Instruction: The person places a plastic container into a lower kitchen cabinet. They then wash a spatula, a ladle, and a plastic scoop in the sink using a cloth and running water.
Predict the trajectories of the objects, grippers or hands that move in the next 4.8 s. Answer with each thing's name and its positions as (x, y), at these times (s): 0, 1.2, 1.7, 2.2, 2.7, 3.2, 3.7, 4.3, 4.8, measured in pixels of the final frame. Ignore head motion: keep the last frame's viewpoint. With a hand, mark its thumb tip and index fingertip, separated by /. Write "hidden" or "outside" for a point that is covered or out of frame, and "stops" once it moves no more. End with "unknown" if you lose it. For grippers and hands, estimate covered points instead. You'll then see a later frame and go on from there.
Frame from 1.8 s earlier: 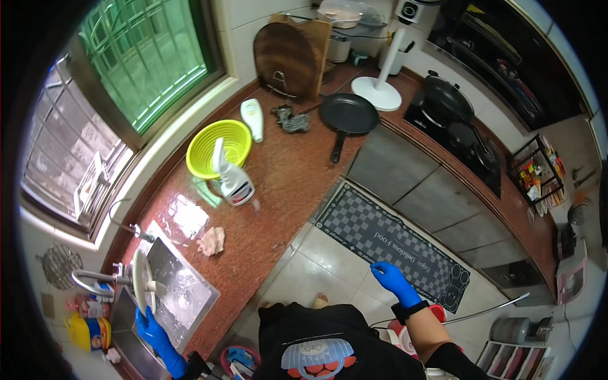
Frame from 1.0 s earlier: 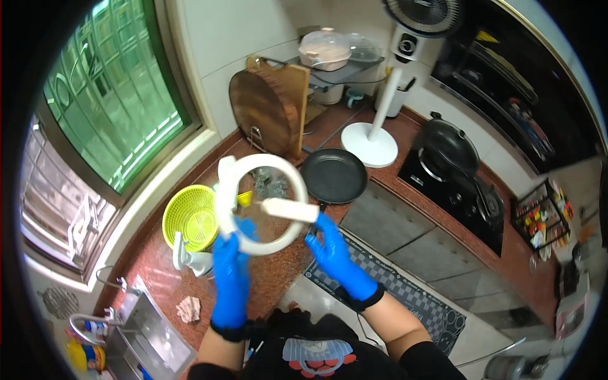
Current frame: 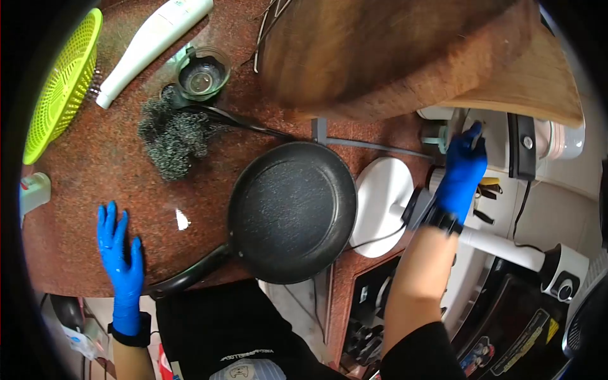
left hand: (127, 239)/(121, 211) (125, 236)/(121, 213) (116, 267)/(106, 246) outside/(104, 378) unknown
right hand: (473, 134)/(472, 129) (473, 80)/(470, 89) (450, 127)/(446, 117) unknown

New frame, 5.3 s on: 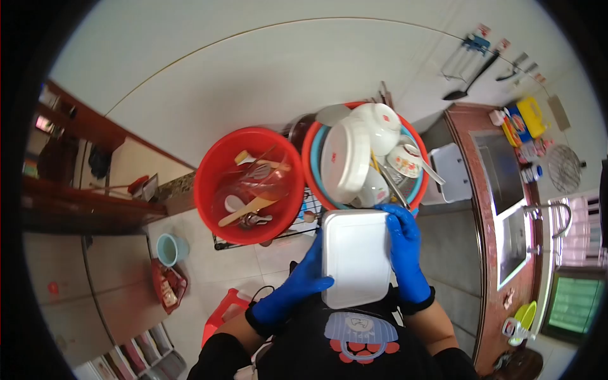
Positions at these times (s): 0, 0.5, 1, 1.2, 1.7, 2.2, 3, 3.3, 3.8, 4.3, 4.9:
clear plastic container: (353, 257) (340, 309) (316, 373) outside outside outside outside outside outside outside outside
white rectangular container lid: (357, 258) (344, 311) (314, 379) outside outside outside outside outside outside outside outside
left hand: (335, 281)/(328, 231) (339, 347)/(307, 312) outside outside outside outside outside outside outside outside outside
right hand: (388, 218)/(384, 207) (350, 282)/(337, 265) (288, 378)/(282, 375) outside outside outside outside outside outside outside outside

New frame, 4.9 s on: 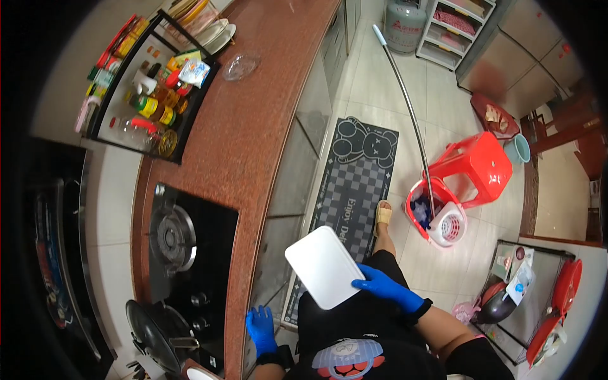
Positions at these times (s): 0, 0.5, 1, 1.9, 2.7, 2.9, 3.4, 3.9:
clear plastic container: (325, 268) (328, 230) (344, 195) (312, 107) (283, 105) (266, 102) (254, 106) (251, 108)
white rectangular container lid: (325, 267) (321, 228) (341, 193) (311, 105) (282, 104) (266, 101) (253, 105) (251, 107)
grey cabinet door: (275, 256) (293, 206) (293, 206) hidden hidden hidden hidden hidden
grey cabinet door: (315, 109) (315, 109) (312, 111) (338, 80) stops
left hand: (252, 311)/(253, 304) (330, 239)/(319, 237) (339, 196)/(334, 203) (311, 108)/(313, 112) (301, 117)/(297, 110) (287, 118)/(279, 111) (273, 127)/(266, 119) (258, 107)/(255, 117)
right hand: (351, 283)/(347, 267) (308, 109)/(304, 107) (317, 90)/(313, 94) (400, 45)/(400, 45) (404, 44)/(405, 43) (406, 47)/(407, 46) (411, 51)/(412, 51) (417, 58)/(418, 58)

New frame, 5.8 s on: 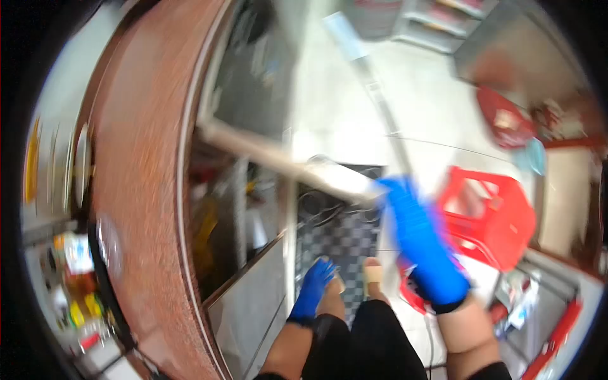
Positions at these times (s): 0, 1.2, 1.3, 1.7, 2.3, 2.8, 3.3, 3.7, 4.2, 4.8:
translucent pink plastic scoop: hidden (564, 328) (564, 328) (564, 328) (562, 333) hidden hidden outside outside outside
left hand: (319, 265)/(325, 259) (467, 330)/(461, 325) (478, 339)/(473, 334) (534, 364)/(537, 356) (568, 339)/(568, 337) unknown
right hand: (426, 194)/(426, 191) outside outside outside outside outside unknown

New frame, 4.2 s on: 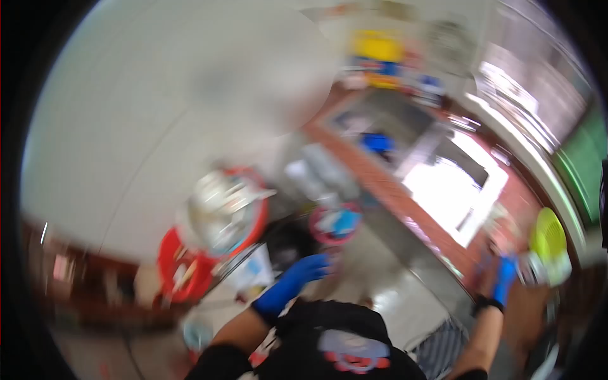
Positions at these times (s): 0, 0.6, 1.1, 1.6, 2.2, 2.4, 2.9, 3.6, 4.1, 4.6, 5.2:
translucent pink plastic scoop: (486, 261) (517, 210) stops
red plastic basin with utensils: (184, 266) (184, 266) (182, 261) (166, 269) (188, 264) stops
yellow chopsticks: (197, 216) (197, 216) (197, 216) (197, 216) (194, 204) (190, 196) (169, 187) (206, 163) (188, 173) stops
metal spatula: (216, 211) (216, 211) (216, 211) (216, 211) (216, 211) (216, 211) (216, 211) (216, 211) (216, 211) (216, 211) (198, 205)
left hand: (314, 260)/(325, 255) (185, 297)/(180, 295) (176, 290)/(180, 284) (163, 301)/(165, 296) (180, 295)/(185, 290) (180, 294)/(186, 289) (180, 293)/(187, 289) (188, 313)/(198, 313) (193, 304)/(200, 305) (214, 254)/(209, 245) (194, 232)/(177, 223)
right hand: (505, 254)/(506, 252) (400, 275)/(402, 265) (282, 295)/(281, 293) (223, 249)/(219, 243) (201, 209)/(205, 204) (198, 189)/(202, 187) (187, 187)/(187, 183) (210, 159)/(215, 157) (211, 170)/(216, 165) (226, 224)/(223, 210) (219, 228)/(218, 216)

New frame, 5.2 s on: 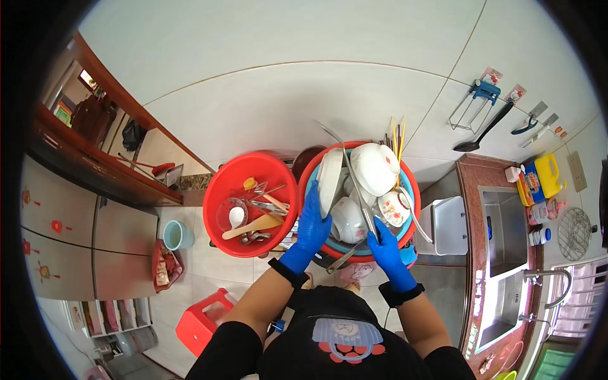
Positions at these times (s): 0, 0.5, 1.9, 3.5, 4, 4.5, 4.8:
metal spatula: (353, 179) (403, 183) (371, 178) (496, 335) outside outside outside
metal ladle: (347, 255) (347, 255) (355, 234) (479, 301) (528, 327) outside outside
left hand: (331, 213)/(317, 184) (344, 216)/(334, 189) (336, 262)/(344, 242) (461, 342)/(468, 337) (491, 370)/(496, 359) unknown
right hand: (368, 234)/(374, 217) (392, 257)/(398, 250) (400, 224)/(407, 220) (458, 369)/(451, 363) (470, 367)/(470, 358) unknown

